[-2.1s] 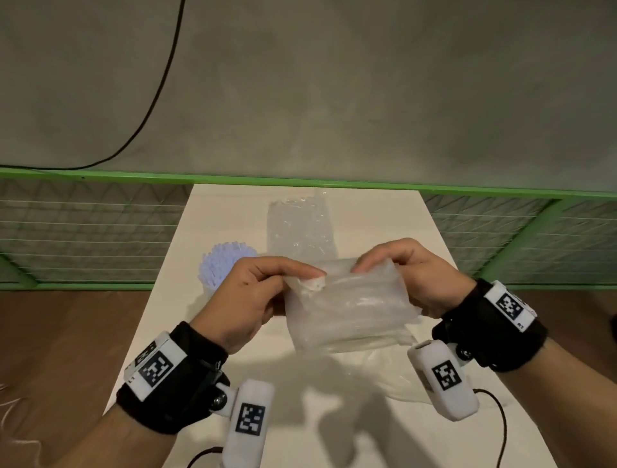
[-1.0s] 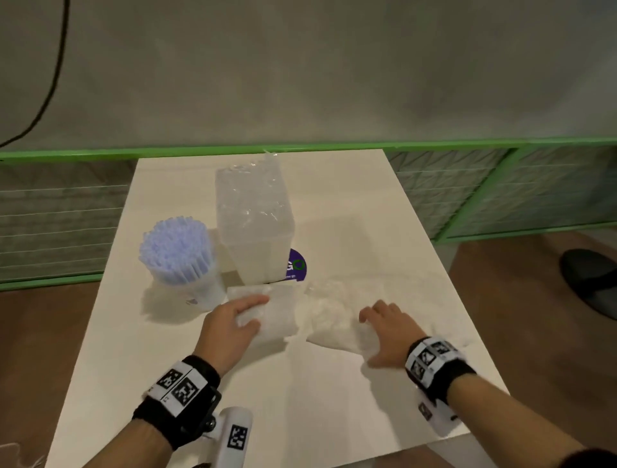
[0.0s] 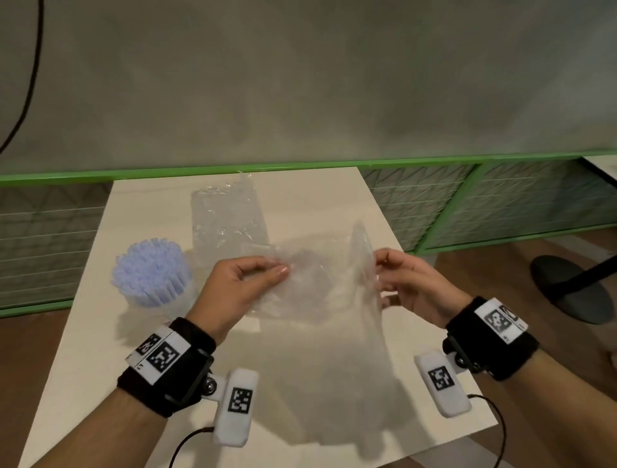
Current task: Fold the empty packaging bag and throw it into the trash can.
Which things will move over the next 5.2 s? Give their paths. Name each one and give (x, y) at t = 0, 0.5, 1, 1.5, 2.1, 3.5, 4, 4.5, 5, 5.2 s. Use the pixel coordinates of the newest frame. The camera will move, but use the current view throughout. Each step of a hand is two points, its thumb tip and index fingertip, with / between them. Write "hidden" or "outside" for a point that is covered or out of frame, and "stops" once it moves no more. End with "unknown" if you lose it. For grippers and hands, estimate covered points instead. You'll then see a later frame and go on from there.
small folded clear plastic bag: (289, 288) (213, 241) (178, 298) (179, 301) (171, 249) (199, 212) (174, 223) hidden hidden hidden
large clear plastic bag: (333, 333) (280, 293) (265, 238) (263, 241) (266, 268) (248, 228) (250, 235) (245, 245) (234, 256) (239, 255)
left hand: (285, 271)/(290, 268) (229, 240)/(224, 232) (201, 296)/(215, 276) (196, 253)/(205, 228) (230, 271)/(189, 238) (250, 259)/(240, 201) (237, 265)/(213, 236) (234, 249)/(244, 233) (199, 229)/(255, 229) (236, 262)/(249, 255)
right hand: (374, 281)/(368, 268) (348, 222)/(345, 219) (324, 233)/(322, 234) (329, 219)/(314, 208) (330, 232)/(332, 222) (263, 237)/(283, 185) (280, 231)/(275, 210) (264, 249)/(252, 224) (289, 251)/(251, 258) (292, 240)/(247, 254)

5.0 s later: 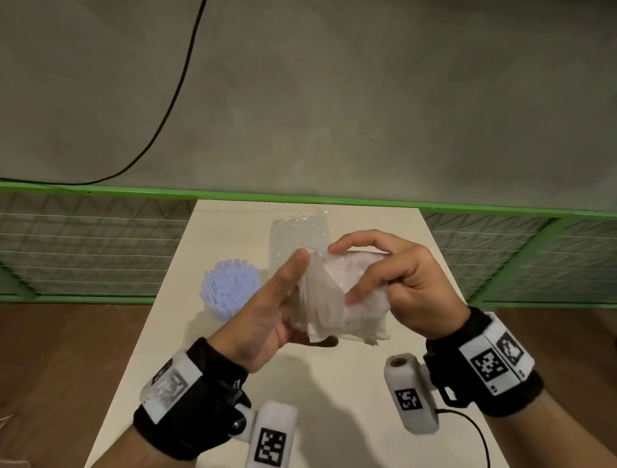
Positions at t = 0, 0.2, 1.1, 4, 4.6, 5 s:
large clear plastic bag: (342, 295) (339, 292) (326, 273) (457, 422) (457, 422) hidden
left hand: (321, 268)/(348, 268) (329, 298)/(338, 291) (324, 293)/(301, 226) unknown
right hand: (376, 294)/(345, 296) (377, 283)/(338, 291) (342, 240)/(333, 247) unknown

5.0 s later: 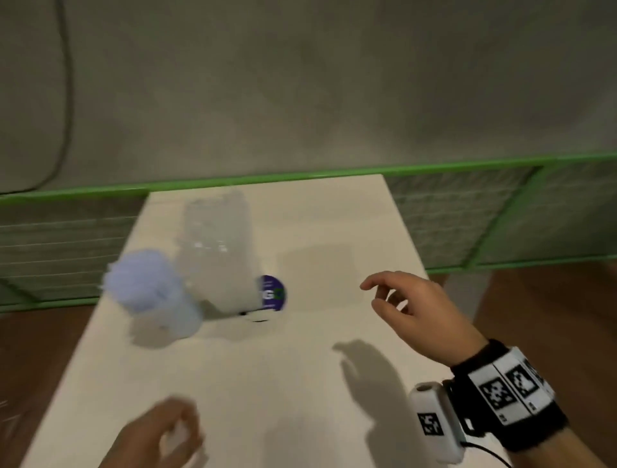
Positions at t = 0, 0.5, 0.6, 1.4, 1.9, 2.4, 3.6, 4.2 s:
cup of blue straws: (154, 292) (160, 291) (162, 289) (206, 283) (221, 229) (220, 181) (217, 168) (208, 161)
tall container of clear wrapped straws: (220, 253) (220, 253) (220, 253) (291, 264) (270, 210) (264, 162) (253, 152) (251, 153)

